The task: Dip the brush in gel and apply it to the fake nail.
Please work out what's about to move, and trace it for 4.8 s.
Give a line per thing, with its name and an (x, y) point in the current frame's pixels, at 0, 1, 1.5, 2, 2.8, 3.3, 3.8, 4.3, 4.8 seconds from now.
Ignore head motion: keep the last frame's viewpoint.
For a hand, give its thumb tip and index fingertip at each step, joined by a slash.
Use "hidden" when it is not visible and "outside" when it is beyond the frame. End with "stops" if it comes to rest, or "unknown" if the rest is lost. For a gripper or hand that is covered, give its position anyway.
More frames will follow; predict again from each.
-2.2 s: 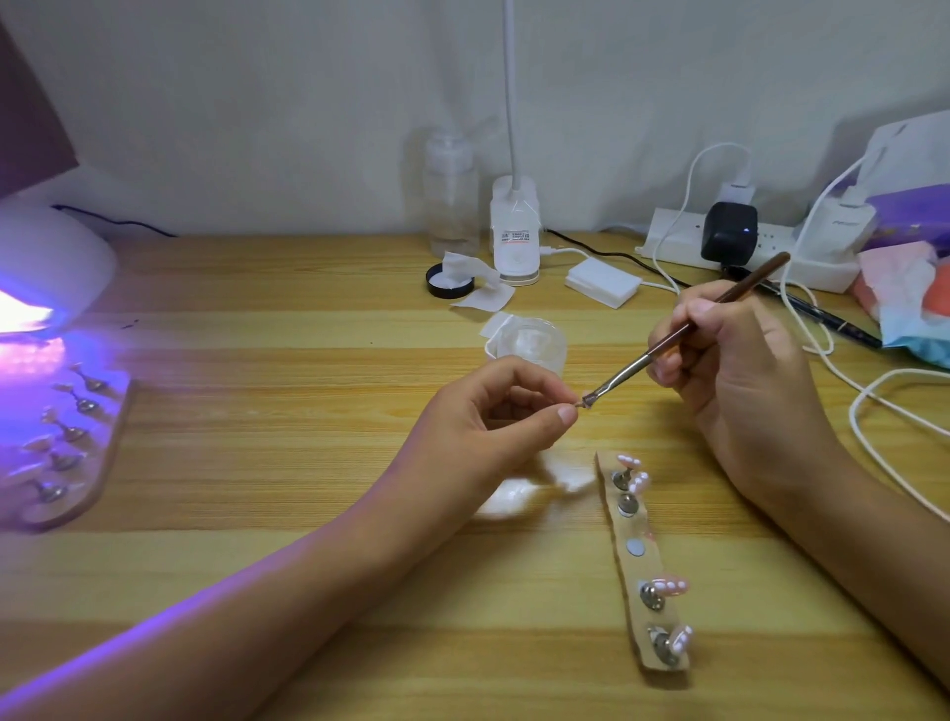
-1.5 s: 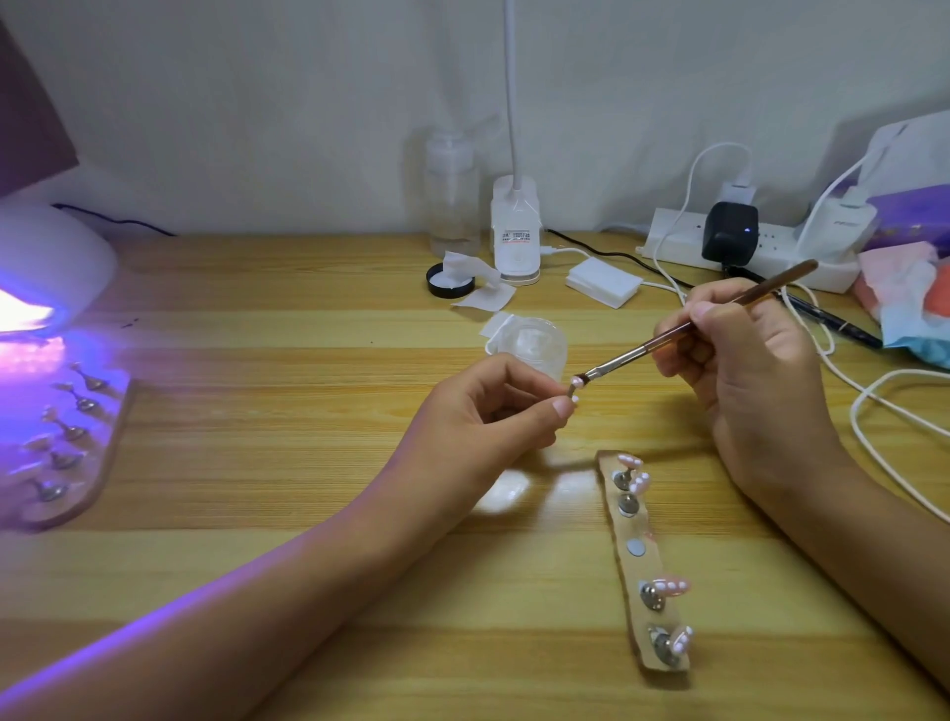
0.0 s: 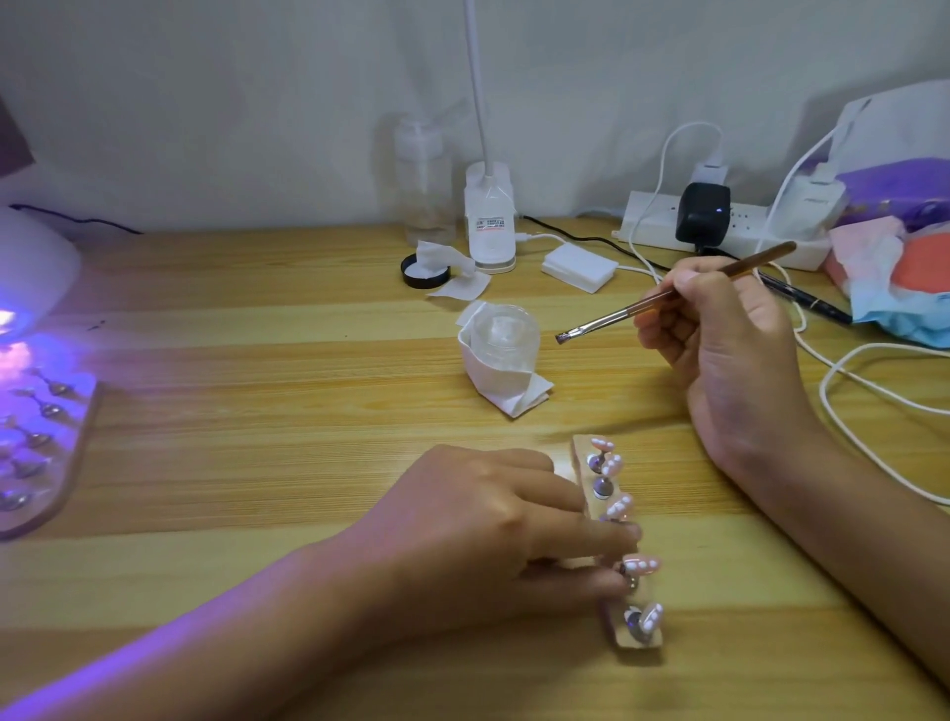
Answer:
brown-handled nail brush: (675, 293) (640, 303) (659, 299) (706, 281) (665, 309) (664, 309) (668, 291) (647, 303) (658, 292)
clear gel jar: (502, 348) (509, 344) (521, 345) (514, 341) (499, 338) stops
pink fake nail on metal stand: (634, 571) (456, 312) (475, 315) (463, 311) (547, 392) (542, 392) (545, 391) (546, 396) (544, 384)
left hand: (626, 567)/(631, 539) (460, 315)/(488, 327) (484, 331)/(510, 343) (469, 320)/(497, 332) (545, 405)/(548, 402) (543, 409)/(544, 411) (543, 408)/(543, 401) stops
right hand: (675, 275)/(672, 276) (610, 306)/(581, 300) (632, 308)/(602, 314) (696, 281)/(675, 280) (665, 306)/(657, 308) (657, 313)/(641, 313) (661, 269)/(650, 282) (638, 276)/(630, 295) (650, 267)/(639, 282)

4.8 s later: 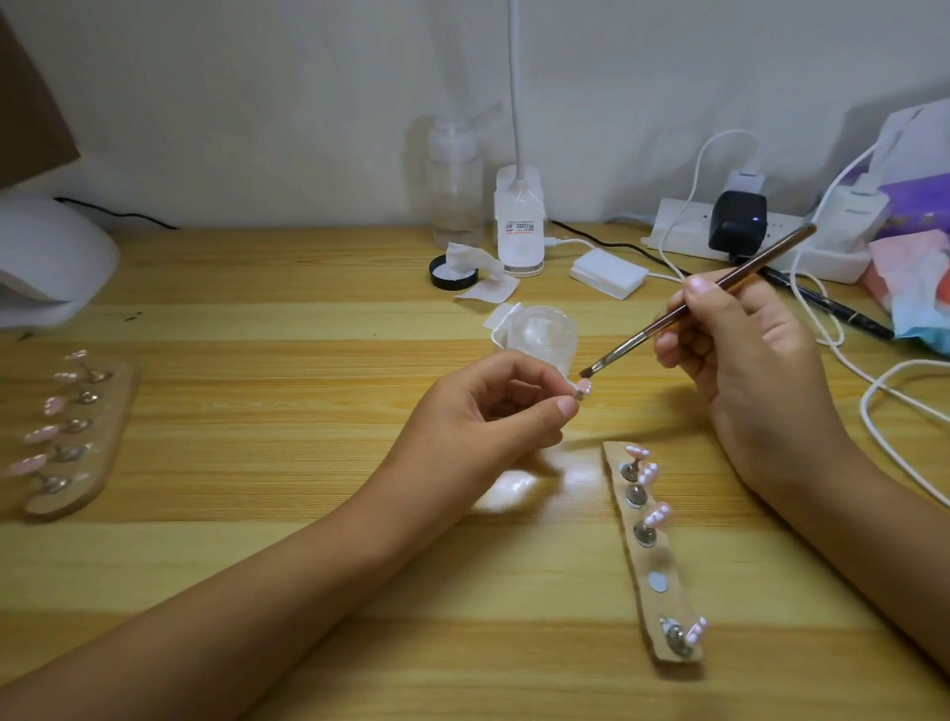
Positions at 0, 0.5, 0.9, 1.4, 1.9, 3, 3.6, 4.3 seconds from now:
brown-handled nail brush: (698, 300) (693, 306) (695, 313) (720, 309) (696, 278) (715, 288) stops
pink fake nail on metal stand: (579, 389) (570, 382) (563, 380) (556, 372) (682, 585) (702, 557) (676, 568) (676, 568)
left hand: (574, 409)/(579, 403) (570, 402)/(573, 401) (566, 403)/(565, 402) (558, 392)/(554, 391) (670, 538)/(638, 534) (651, 528)/(632, 536) (655, 609)/(656, 584) (665, 625)/(685, 602)
right hand: (691, 275)/(679, 290) (689, 288)/(673, 296) (689, 310)/(673, 309) (702, 308)/(688, 305) (705, 273)/(680, 265) (719, 268)/(707, 284) (718, 268)/(705, 278) (719, 274)/(700, 281)

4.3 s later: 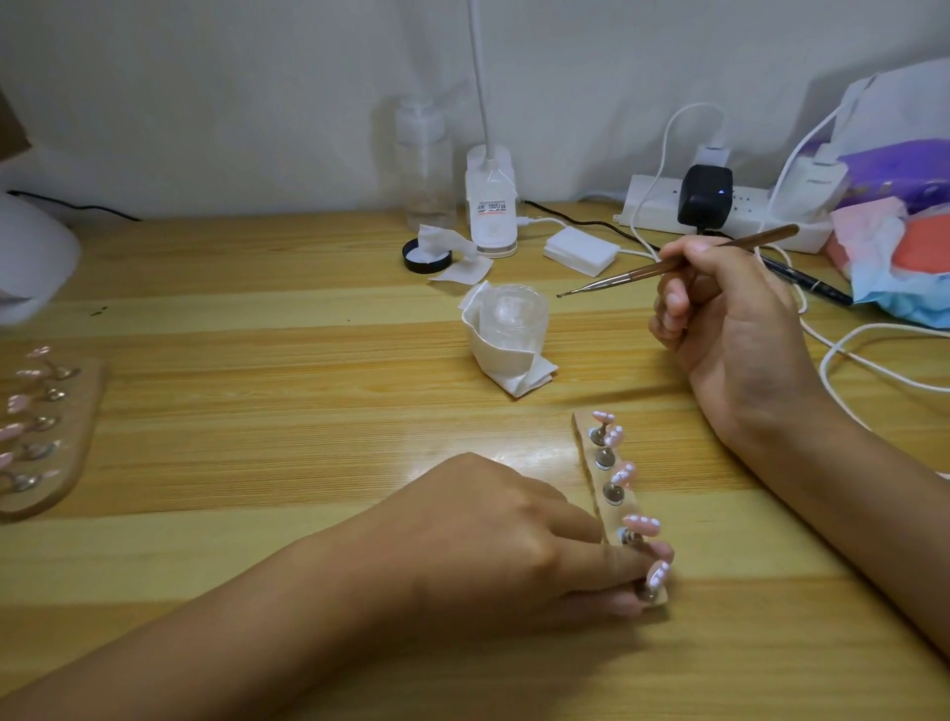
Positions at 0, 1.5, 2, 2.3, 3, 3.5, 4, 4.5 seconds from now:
brown-handled nail brush: (678, 263) (624, 283) (647, 280) (620, 318) (615, 315) (698, 277) (675, 256) (694, 251)
clear gel jar: (508, 327) (500, 322) (516, 325) (521, 328) (529, 329) (506, 319) (508, 319) (497, 311)
pink fake nail on metal stand: (653, 581) (426, 297) (465, 296) (466, 294) (470, 293) (440, 290) (441, 288) (430, 289)
left hand: (632, 581)/(653, 561) (448, 301)/(474, 317) (481, 309)/(507, 327) (482, 309)/(504, 322) (484, 310)/(509, 318) (461, 298)/(484, 307) (465, 300)/(486, 312) (444, 300)/(465, 301)
right hand: (682, 245)/(663, 252) (621, 281)/(579, 283) (628, 273)/(595, 281) (598, 314)/(565, 319) (588, 315)/(561, 322) (666, 279)/(645, 291) (673, 242)/(650, 243) (694, 233)/(679, 235)

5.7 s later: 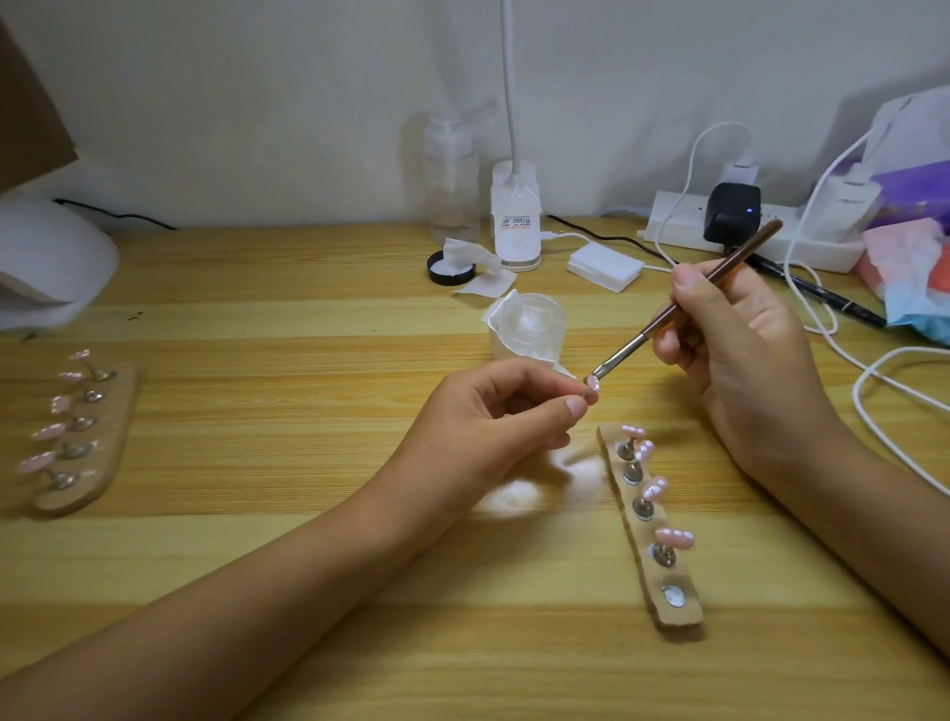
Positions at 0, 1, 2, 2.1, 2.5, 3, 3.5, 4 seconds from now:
brown-handled nail brush: (686, 300) (680, 308) (702, 287) (708, 281) (687, 277) (670, 301) (717, 276) (648, 325)
pink fake nail on metal stand: (588, 387) (589, 403) (585, 383) (584, 382) (584, 383) (587, 391) (689, 560) (678, 581)
left hand: (584, 407)/(600, 404) (586, 412)/(593, 417) (580, 404)/(581, 402) (578, 404)/(580, 399) (582, 403)/(586, 393) (581, 405)/(583, 398) (672, 516)/(661, 517) (641, 576)/(659, 567)
right hand: (677, 264)/(678, 276) (675, 265)/(670, 287) (705, 251)/(679, 269) (718, 244)/(674, 261) (681, 266)/(661, 269) (666, 277)/(651, 303) (686, 282)/(674, 266) (647, 345)/(613, 295)

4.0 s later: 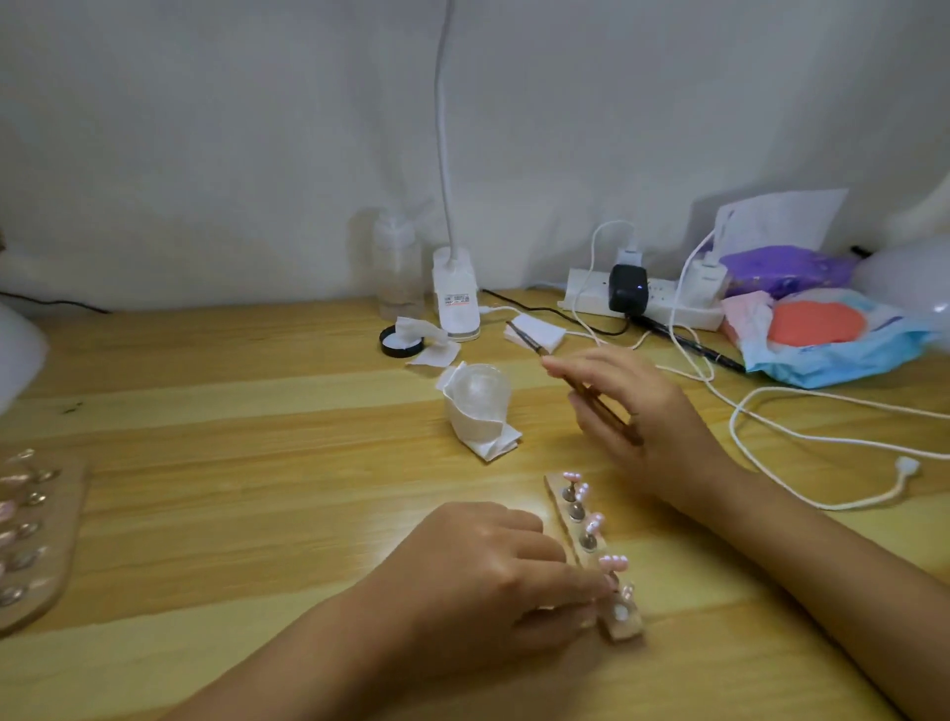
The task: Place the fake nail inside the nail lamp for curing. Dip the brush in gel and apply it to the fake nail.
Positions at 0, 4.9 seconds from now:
brown-handled nail brush: (576, 384) (638, 360)
rounded acrylic nail holder: (33, 543) (483, 571)
left hand: (594, 594)/(607, 584) (477, 614)/(480, 604)
right hand: (577, 399)/(547, 361) (592, 383)/(559, 363)

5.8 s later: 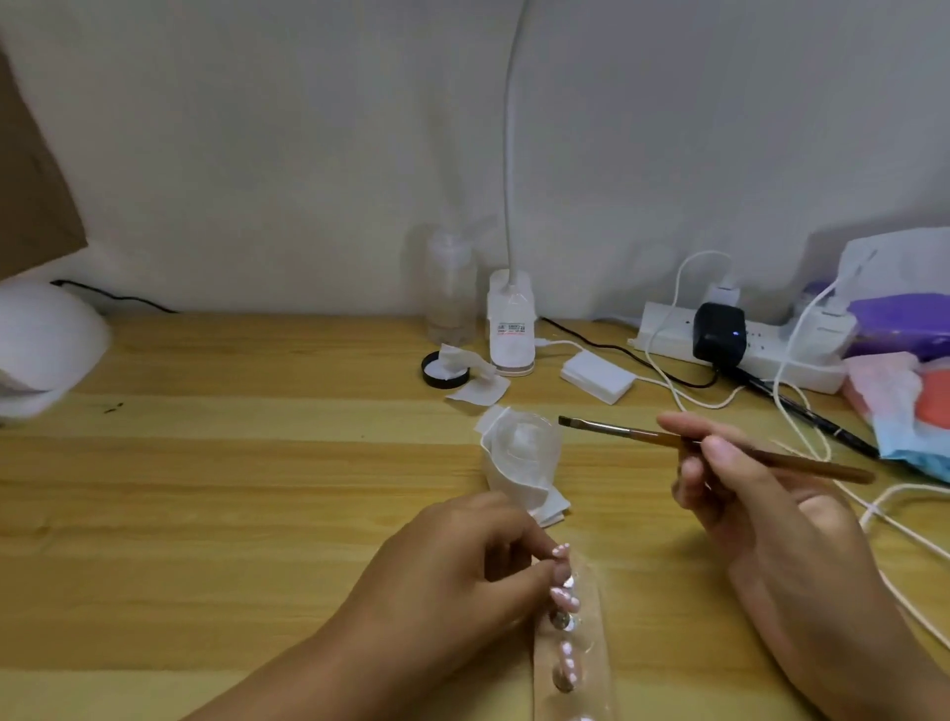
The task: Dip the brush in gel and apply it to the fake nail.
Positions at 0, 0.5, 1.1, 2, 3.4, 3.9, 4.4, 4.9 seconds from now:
brown-handled nail brush: (715, 449) (708, 385) (534, 378) (700, 445) (733, 436) (681, 453) (672, 469) (681, 473)
pink fake nail on metal stand: (560, 556) (451, 426) (440, 406) (454, 421) (449, 432) (499, 511) (520, 536) (514, 530)
left hand: (577, 569)/(568, 550) (479, 454)/(482, 431) (469, 417)/(486, 433) (474, 427)/(487, 438) (456, 441)/(473, 444) (518, 533)/(512, 516) (528, 543)/(529, 537) (529, 545)/(530, 535)
right hand: (721, 458)/(664, 421) (669, 358)/(639, 404) (502, 370)/(515, 390) (717, 436)/(673, 433) (733, 440)/(709, 430) (692, 454)/(664, 446) (687, 466)/(664, 455) (666, 459)/(671, 464)

